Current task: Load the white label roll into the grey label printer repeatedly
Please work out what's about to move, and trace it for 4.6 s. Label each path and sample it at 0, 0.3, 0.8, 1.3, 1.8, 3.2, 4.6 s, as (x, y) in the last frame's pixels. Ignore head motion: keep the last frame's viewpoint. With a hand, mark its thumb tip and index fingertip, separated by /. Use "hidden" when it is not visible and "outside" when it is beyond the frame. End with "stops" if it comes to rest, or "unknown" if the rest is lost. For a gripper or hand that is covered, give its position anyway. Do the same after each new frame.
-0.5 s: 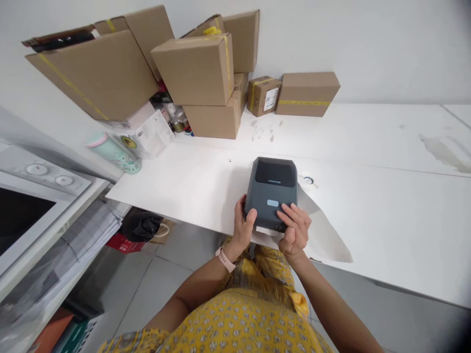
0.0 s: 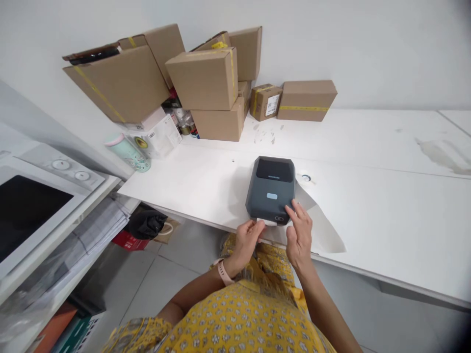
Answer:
grey label printer: (272, 190) (271, 192) (270, 189) (271, 190) (271, 188) (272, 178) (273, 179)
small white label roll: (267, 214) (267, 214) (267, 214) (267, 214) (267, 214) (340, 173) hidden
left hand: (262, 221)/(264, 233) (264, 219)/(265, 231) (253, 219)/(257, 229) (249, 208)/(247, 194) (256, 174)/(251, 163) (253, 188)/(252, 163) (252, 188)/(251, 164)
right hand: (289, 228)/(285, 209) (287, 227)/(281, 210) (277, 207)/(269, 198) (287, 215)/(292, 196) (300, 151)/(314, 119) (335, 176)/(337, 163) unknown

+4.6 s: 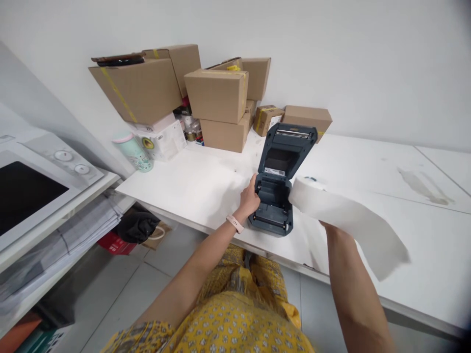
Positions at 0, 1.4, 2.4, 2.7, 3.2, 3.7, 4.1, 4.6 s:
left hand: (255, 197)/(255, 175) (255, 196)/(258, 177) (255, 195)/(258, 179) (258, 196)/(257, 180) (267, 213)/(253, 192) (267, 218)/(253, 193) (265, 225)/(250, 197) (265, 227)/(246, 198)

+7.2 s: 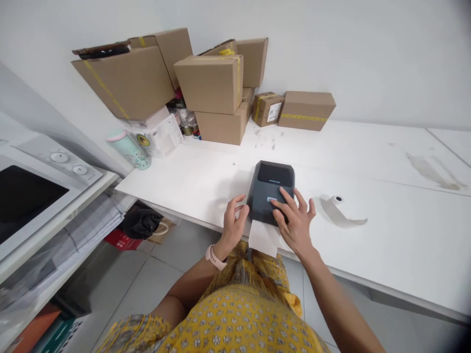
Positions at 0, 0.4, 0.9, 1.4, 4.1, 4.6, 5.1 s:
grey label printer: (272, 192) (272, 195) (275, 191) (274, 180) stops
small white label roll: (336, 203) (336, 203) (336, 203) hidden (299, 191) (272, 191) (271, 194)
left hand: (245, 207)/(245, 198) (251, 208)/(247, 194) (250, 199)/(250, 183) (256, 191)/(253, 182) (255, 191)/(259, 186) (255, 191)/(258, 186) (256, 196)/(267, 188)
right hand: (276, 212)/(272, 204) (292, 224)/(298, 205) (300, 217)/(305, 194) (311, 124)/(321, 106) (300, 192)/(291, 184) (273, 196)/(271, 193) (267, 195)/(267, 192)

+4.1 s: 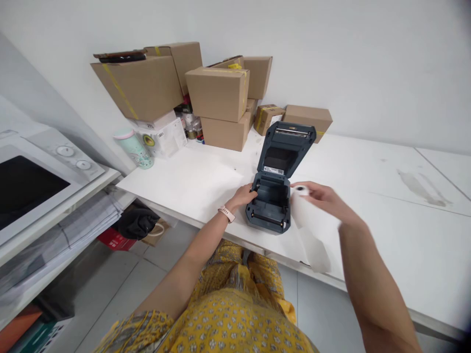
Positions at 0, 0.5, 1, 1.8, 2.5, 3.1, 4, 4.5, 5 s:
grey label printer: (274, 186) (274, 185) (274, 185) (274, 185) (274, 185) (274, 185) (273, 193) (274, 196) (273, 198)
small white label roll: (299, 195) (272, 196) (271, 198) (269, 201) (267, 202) (267, 202) (268, 210) hidden hidden
left hand: (256, 194)/(260, 191) (256, 194)/(259, 191) (257, 200)/(268, 193) (269, 219)/(275, 219) (265, 228)/(270, 227) (262, 228)/(267, 230) (260, 234)/(266, 234) (270, 238)/(268, 210) (255, 228)/(255, 213)
right hand: (300, 196)/(291, 189) (272, 201)/(271, 198) (267, 199)/(267, 197) (264, 199)/(263, 196) (266, 197)/(263, 196) (263, 194)/(263, 198) (295, 189)/(287, 183) (287, 223)/(277, 208) (293, 223)/(282, 208)

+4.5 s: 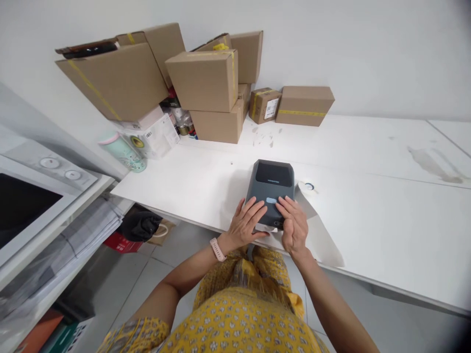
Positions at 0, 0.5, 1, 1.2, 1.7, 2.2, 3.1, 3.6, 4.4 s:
grey label printer: (272, 193) (271, 196) (270, 197) (270, 195) (270, 193) (275, 191) (272, 181) stops
left hand: (270, 238)/(266, 209) (254, 230)/(252, 213) (269, 231)/(262, 241) (265, 230)/(259, 243) (240, 206)/(241, 197) (246, 190)/(249, 176) (257, 191)/(250, 173) (251, 190)/(248, 168) (251, 188)/(251, 171)
right hand: (288, 222)/(276, 206) (294, 222)/(281, 206) (293, 221)/(279, 206) (282, 213)/(271, 203) (276, 206)/(268, 204) (303, 207)/(312, 184) (267, 188)/(267, 192) unknown

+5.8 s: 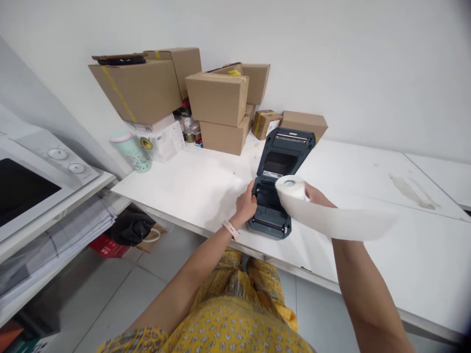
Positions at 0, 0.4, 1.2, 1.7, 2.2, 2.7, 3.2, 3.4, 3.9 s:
large white label roll: (291, 192) (268, 196) stops
left hand: (253, 197)/(254, 181) (253, 197)/(253, 181) (254, 196)/(256, 182) (254, 196)/(255, 182) (254, 196)/(256, 182) (254, 196)/(255, 184) (253, 196)/(255, 183) (253, 196)/(255, 184) (262, 213)/(250, 198)
right hand: (283, 201)/(283, 184) (270, 206)/(268, 190) (260, 224)/(259, 210) (253, 228)/(256, 211) (256, 230)/(257, 212) (255, 231)/(256, 211) (252, 232)/(256, 212) (252, 234)/(256, 212) (253, 237)/(256, 216)

